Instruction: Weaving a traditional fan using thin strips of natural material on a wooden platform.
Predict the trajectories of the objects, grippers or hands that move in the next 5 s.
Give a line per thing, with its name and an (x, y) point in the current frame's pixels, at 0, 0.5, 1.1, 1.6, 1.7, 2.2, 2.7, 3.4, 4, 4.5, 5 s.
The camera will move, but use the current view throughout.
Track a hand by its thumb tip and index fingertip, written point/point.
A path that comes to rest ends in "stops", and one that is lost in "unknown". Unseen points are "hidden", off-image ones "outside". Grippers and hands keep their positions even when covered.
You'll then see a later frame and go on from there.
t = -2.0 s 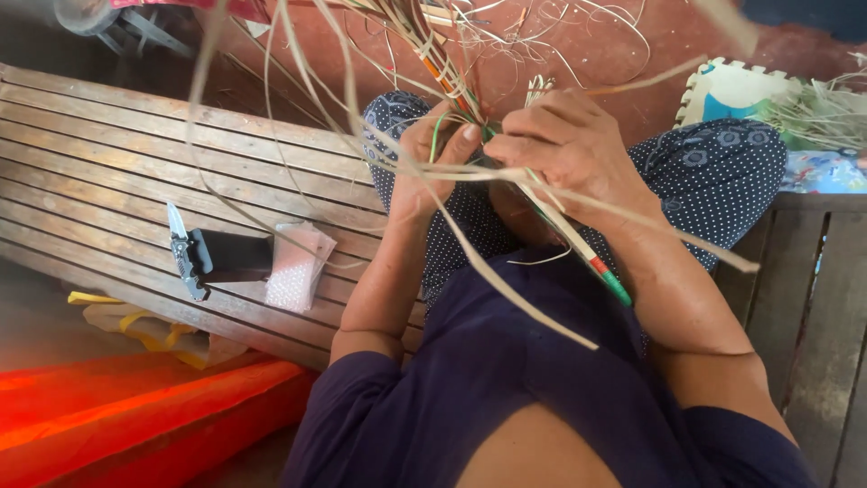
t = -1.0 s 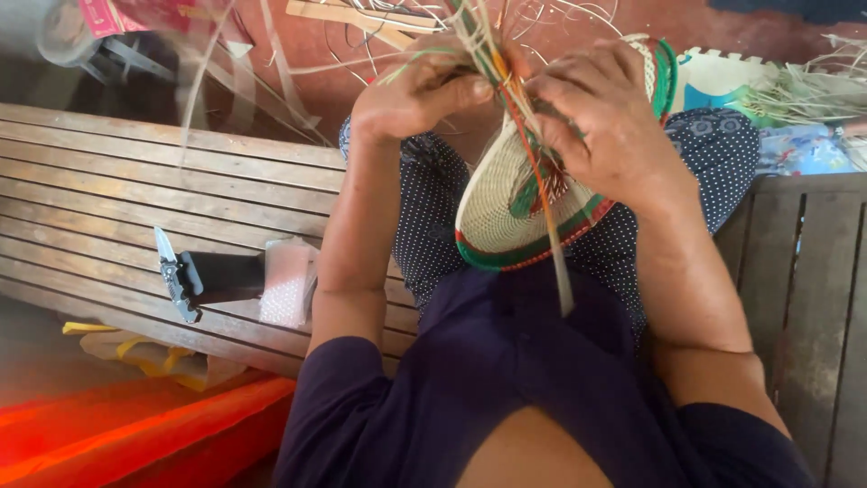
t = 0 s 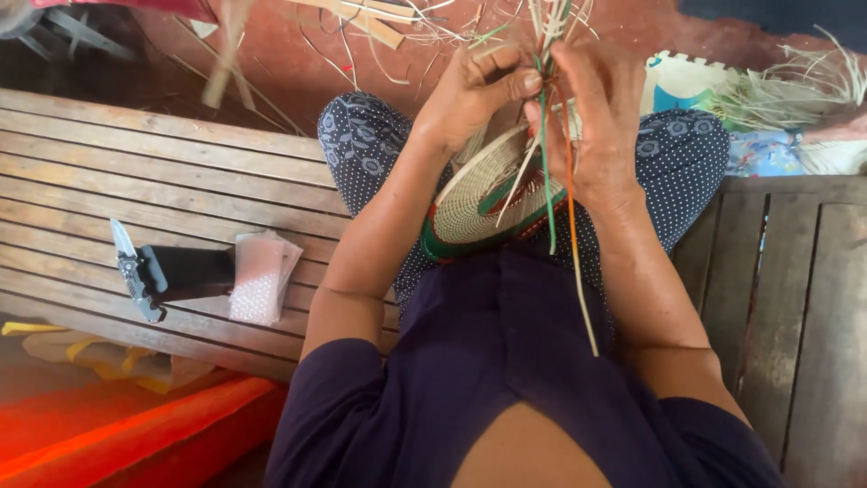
woven fan with loose strips: (522, 176) (526, 177) (535, 177) (531, 173) (528, 172) (527, 173) (540, 172) (526, 162) (534, 167) (541, 174) (547, 174)
left hand: (542, 79)/(537, 91) (544, 73)/(536, 96) (545, 71)/(521, 100) (519, 70)/(493, 96) (520, 78)/(506, 99) (527, 72)/(510, 98) (528, 75)/(526, 84) (506, 98)/(506, 91) (518, 95)/(518, 99) (524, 103)/(523, 110) (517, 107)/(477, 130)
right hand: (533, 98)/(556, 49) (544, 107)/(534, 104) (558, 89)/(553, 87) (544, 90)/(562, 61) (529, 84)/(541, 59) (530, 93)/(529, 92) (564, 24)/(546, 34) (539, 121)/(538, 130) (520, 93)/(517, 72) (533, 110)/(529, 110) (541, 106)/(524, 114)

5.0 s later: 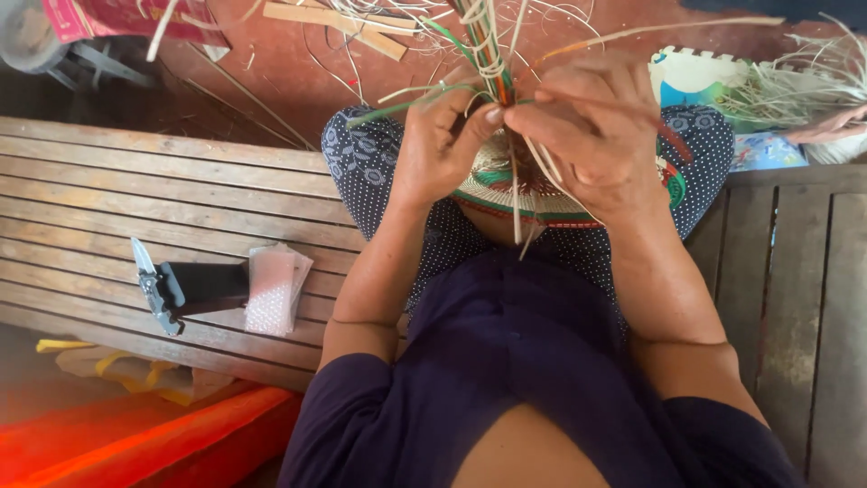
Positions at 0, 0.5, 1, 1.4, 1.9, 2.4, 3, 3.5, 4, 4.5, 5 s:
woven fan with loose strips: (534, 174) (532, 174) (522, 178) (524, 181) (482, 198) (476, 194) (484, 202) (479, 202) (484, 207) (482, 140) (499, 172)
left hand: (499, 110)/(465, 134) (493, 116)/(493, 124) (486, 118)/(503, 111) (487, 147)/(491, 120) (417, 156)/(428, 144) (421, 137)/(432, 127) (418, 148)/(428, 146) (413, 146)/(430, 132) (411, 142)/(420, 125) (419, 67)/(429, 63) (480, 101)/(484, 86)
right hand: (523, 108)/(506, 116) (505, 109)/(507, 82) (516, 133)/(502, 142) (497, 138)/(485, 133) (506, 236)/(493, 201) (490, 232)/(482, 193) (409, 150)/(406, 123) (432, 164)/(429, 162) (440, 168)/(442, 163) (523, 74)/(468, 97) (484, 144)/(488, 128)

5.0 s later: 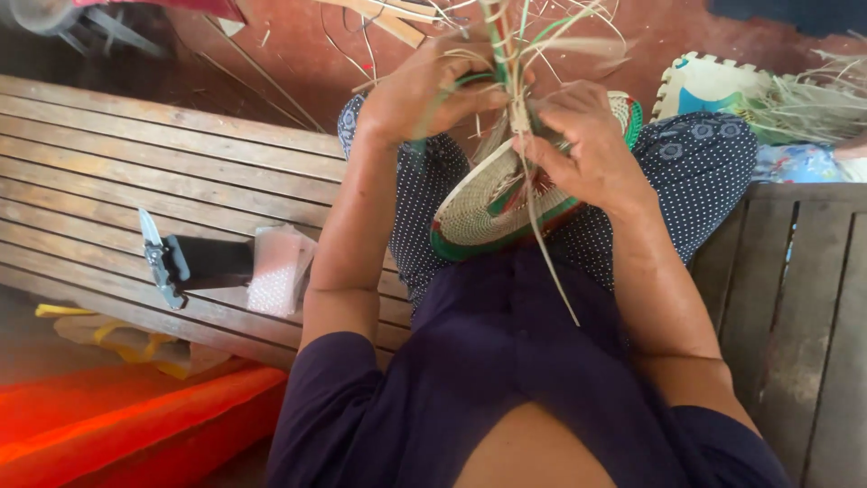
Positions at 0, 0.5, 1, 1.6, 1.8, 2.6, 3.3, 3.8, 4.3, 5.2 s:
woven fan with loose strips: (526, 174) (523, 178) (522, 177) (537, 174) (545, 161) (544, 174) (554, 179) (555, 183) (560, 187) (529, 179)
left hand: (516, 99)/(518, 84) (520, 75)/(504, 90) (527, 80)/(497, 109) (520, 107)/(508, 116) (524, 51)/(515, 66) (541, 88)/(496, 109) (541, 100)/(531, 109) (546, 93)/(542, 105) (543, 96)/(509, 124) (489, 100)/(506, 89)
right hand: (513, 143)/(517, 127) (514, 93)/(524, 55) (527, 114)/(512, 121) (533, 62)/(504, 79) (539, 90)/(557, 49) (543, 128)/(531, 128) (555, 80)/(539, 76) (549, 112)/(567, 67) (566, 120)/(546, 135) (549, 214)/(532, 161)

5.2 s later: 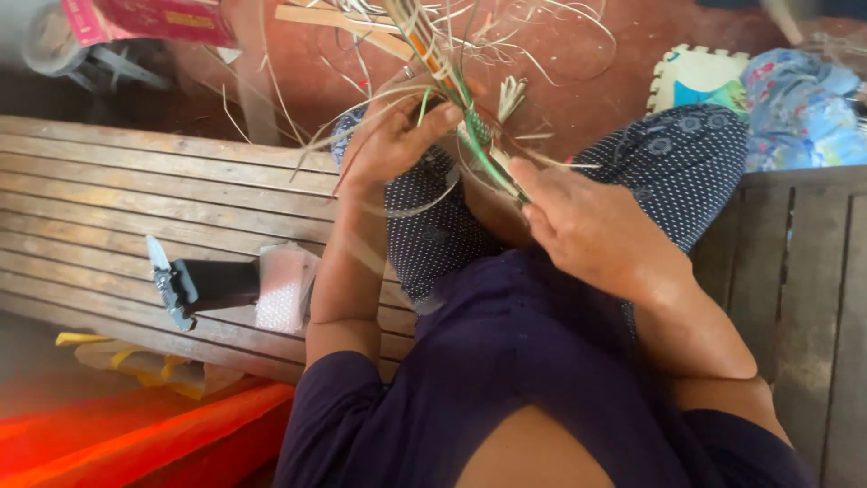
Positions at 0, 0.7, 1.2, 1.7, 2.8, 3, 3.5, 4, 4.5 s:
woven fan with loose strips: (508, 179) (513, 203) (519, 199) (519, 204) (522, 205) (524, 205) (520, 203) (487, 166) (534, 121)
left hand: (461, 106)/(479, 94) (461, 127)/(467, 123) (462, 124)/(465, 130) (467, 125)/(468, 125) (470, 128)/(474, 130) (467, 124)/(477, 127) (465, 128)/(474, 137) (434, 72)/(437, 91) (460, 18)/(483, 14)
right hand: (531, 213)/(512, 162) (471, 127)/(447, 105) (473, 158)/(478, 148) (475, 124)/(448, 116) (471, 128)/(471, 119) (484, 130)/(481, 130) (492, 134)/(476, 139) (461, 178)/(480, 176) (434, 191)/(432, 179)

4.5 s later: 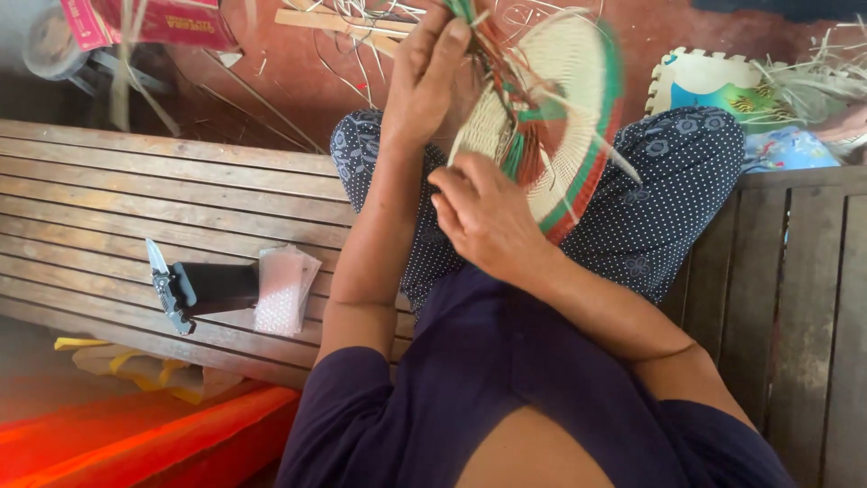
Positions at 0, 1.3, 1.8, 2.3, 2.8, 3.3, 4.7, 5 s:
woven fan with loose strips: (535, 129) (533, 186) (500, 164) (519, 191) (519, 199) (510, 193) (515, 195) (510, 189)
left hand: (462, 28)/(485, 24) (489, 113)/(502, 118) (428, 88)/(443, 78) (484, 122)/(501, 114) (495, 144)/(523, 138) (500, 131)/(489, 140) (502, 123)/(481, 142) (500, 120)/(494, 136)

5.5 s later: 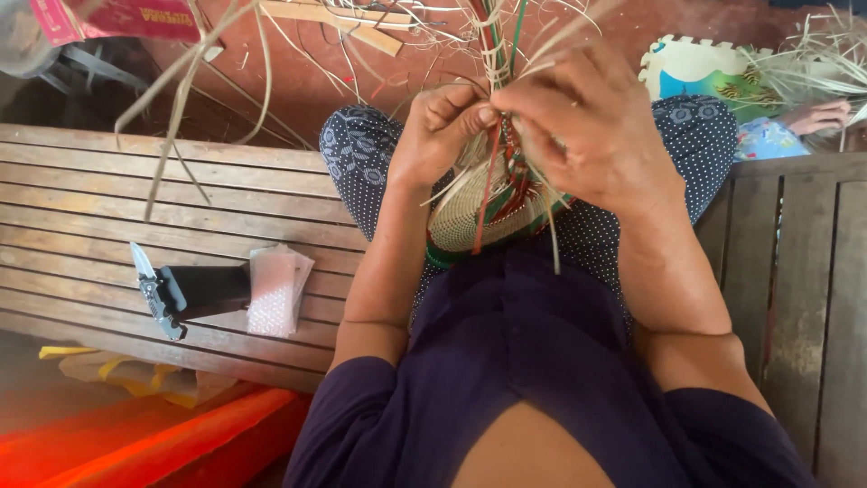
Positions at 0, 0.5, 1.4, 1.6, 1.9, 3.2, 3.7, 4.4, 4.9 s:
woven fan with loose strips: (507, 187) (520, 188) (531, 189) (526, 190) (529, 187) stops
left hand: (497, 110)/(494, 128) (501, 117)/(493, 132) (489, 115)/(473, 132) (496, 123)/(508, 119) (500, 117)/(494, 140) (499, 105)/(486, 135) (504, 103)/(489, 132) (507, 102)/(494, 131) (497, 96)/(515, 105)
right hand: (516, 101)/(497, 99) (501, 95)/(509, 97) (525, 136)/(530, 118) (513, 132)/(511, 121) (513, 126)/(501, 129) (522, 110)/(516, 100) (535, 89)/(524, 94) (534, 91)/(533, 88) (517, 115)/(521, 118)

